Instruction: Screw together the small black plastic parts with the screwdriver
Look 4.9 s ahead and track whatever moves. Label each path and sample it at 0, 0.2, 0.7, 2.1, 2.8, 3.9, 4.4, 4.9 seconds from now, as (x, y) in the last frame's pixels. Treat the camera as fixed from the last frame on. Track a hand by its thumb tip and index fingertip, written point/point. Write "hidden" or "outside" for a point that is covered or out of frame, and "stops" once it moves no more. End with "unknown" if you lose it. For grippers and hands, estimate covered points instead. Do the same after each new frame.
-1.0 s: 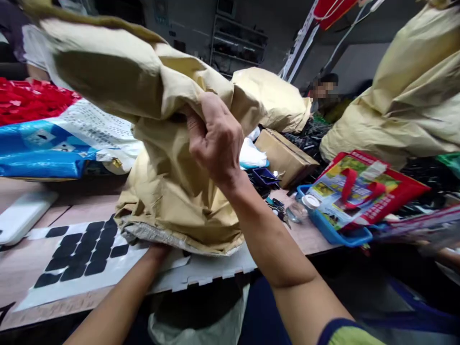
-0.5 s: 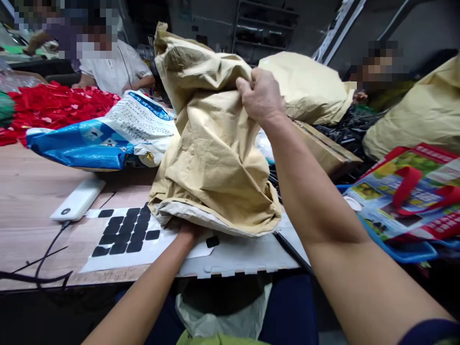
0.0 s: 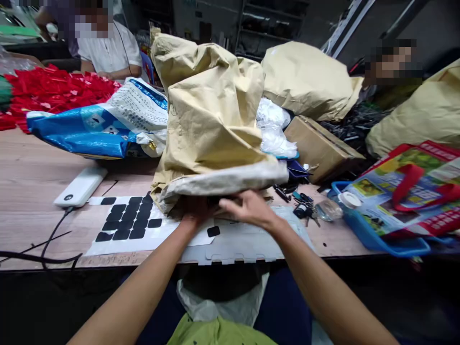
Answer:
small yellow-headed mallet: (289, 237) (289, 237) hidden (278, 226) (252, 255) (278, 230) (280, 228) (282, 229)
slim black plastic part: hidden hidden hidden (226, 230) (224, 230) (226, 230) (237, 256) hidden
left hand: (220, 201)/(211, 181) (220, 201)/(212, 178) (219, 201)/(209, 175) (229, 233)/(228, 225) (227, 232)/(227, 227) (226, 234)/(226, 228) (236, 265)/(237, 256) (217, 294)/(220, 282)
right hand: (222, 201)/(219, 197) (219, 137)/(219, 142) (238, 184)/(234, 176) (272, 223)/(272, 215) (253, 254)/(246, 236) (278, 227)/(273, 216) stops

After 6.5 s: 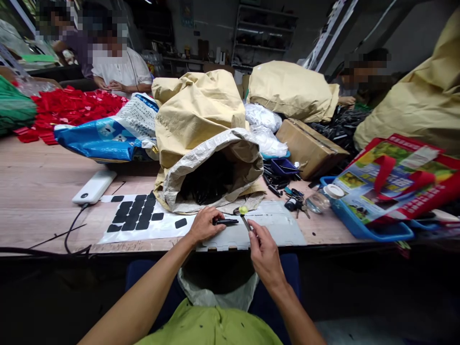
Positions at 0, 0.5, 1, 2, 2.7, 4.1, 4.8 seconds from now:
small yellow-headed mallet: (251, 230) (234, 234) (249, 230) (268, 210) (269, 212) (242, 234) (267, 214)
slim black plastic part: hidden hidden hidden hidden (215, 213) (221, 223) (222, 227)
left hand: (224, 225)/(224, 220) (225, 224)/(222, 222) (224, 225)/(223, 221) (221, 297)/(226, 274) (217, 215)/(216, 212) (223, 225)/(223, 221) (226, 234)/(225, 229)
right hand: (253, 231)/(248, 220) (240, 239)/(233, 224) (253, 233)/(247, 219) (268, 212)/(268, 202) (269, 212)/(268, 203) (247, 236)/(240, 222) (267, 212)/(266, 204)

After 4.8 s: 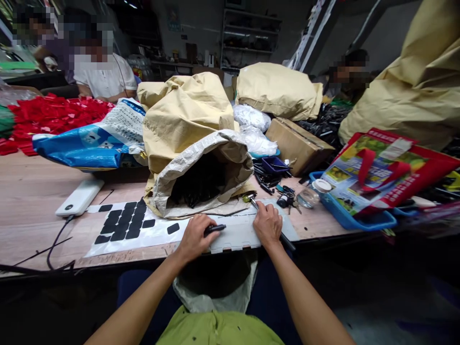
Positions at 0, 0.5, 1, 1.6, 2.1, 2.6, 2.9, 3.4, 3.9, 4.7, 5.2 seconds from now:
small yellow-headed mallet: (260, 212) (260, 211) (259, 210) (260, 211) (263, 211) (238, 233) (229, 236) (248, 224) (260, 210) stops
left hand: (219, 235)/(218, 230) (223, 303)/(226, 287) (188, 191)/(183, 190) (216, 226)/(221, 218) (219, 225)/(219, 220) (218, 227)/(221, 220) (218, 226)/(219, 223) (217, 227)/(219, 222) (222, 229)/(223, 225) (202, 199)/(200, 197) (198, 190)/(190, 181)
right hand: (260, 211)/(258, 202) (260, 211)/(259, 202) (260, 211)/(259, 202) (260, 211)/(259, 202) (261, 211)/(258, 202) (240, 234)/(234, 223) (234, 238)/(227, 225) (249, 224)/(244, 213) (259, 209)/(258, 201) stops

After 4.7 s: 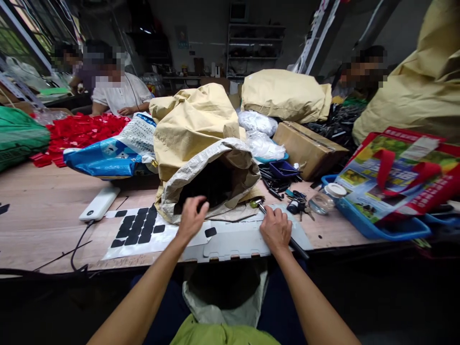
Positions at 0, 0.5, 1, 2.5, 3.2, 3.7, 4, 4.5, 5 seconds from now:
small yellow-headed mallet: (267, 216) (267, 215) (267, 216) (240, 240) (264, 227) (271, 215) stops
slim black plastic part: hidden hidden hidden (225, 229) (227, 229) (226, 228) (247, 294) hidden hidden
left hand: (208, 206)/(207, 204) (205, 197)/(197, 188) (201, 204)/(196, 196) (228, 233)/(226, 228) (229, 234)/(226, 227) (231, 231)/(228, 229) (247, 300)/(247, 287) (217, 225)/(218, 231) (187, 198)/(188, 198)
right hand: (267, 215)/(267, 208) (267, 215)/(267, 208) (266, 215)/(266, 208) (242, 243)/(236, 228) (264, 227)/(261, 217) (271, 215)/(271, 208) stops

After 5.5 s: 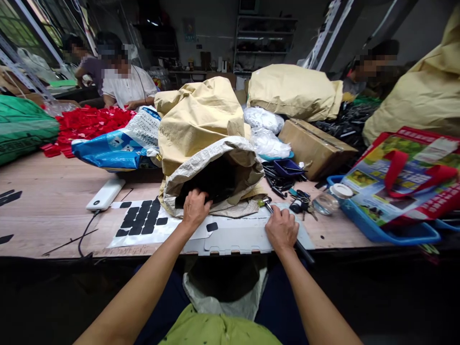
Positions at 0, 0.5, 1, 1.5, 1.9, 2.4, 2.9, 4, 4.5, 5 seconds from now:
small yellow-headed mallet: (275, 216) (274, 216) (274, 215) (241, 236) (239, 237) (257, 228) (268, 219) stops
left hand: (211, 200)/(208, 197) (227, 227)/(228, 222) (228, 228)/(228, 223) (228, 228)/(228, 223) (228, 227)/(228, 225) (228, 228)/(228, 223) (228, 229)/(228, 222) (235, 297)/(241, 285) (201, 196)/(199, 193) (225, 225)/(227, 222)
right hand: (273, 214)/(274, 206) (274, 214)/(273, 207) (276, 214)/(274, 206) (245, 235)/(238, 222) (242, 239)/(234, 225) (259, 228)/(254, 215) (266, 218)/(264, 209) stops

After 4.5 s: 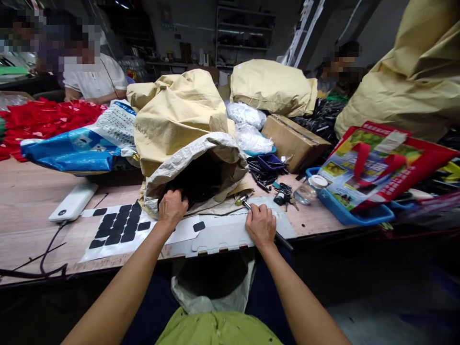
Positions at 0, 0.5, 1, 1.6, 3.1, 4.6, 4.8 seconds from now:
small yellow-headed mallet: (253, 213) (254, 213) (254, 213) (229, 230) (254, 212) stops
slim black plastic part: hidden (213, 221) (213, 222) (212, 222) (224, 244) hidden hidden
left hand: (186, 195)/(183, 193) (212, 224)/(214, 220) (216, 225)/(215, 220) (216, 224)/(216, 220) (224, 248)/(227, 242) (216, 225)/(215, 220) (216, 225)/(215, 220)
right hand: (251, 212)/(252, 206) (251, 212)/(251, 206) (251, 211)/(252, 206) (229, 230)/(223, 217) (253, 209)/(252, 203) stops

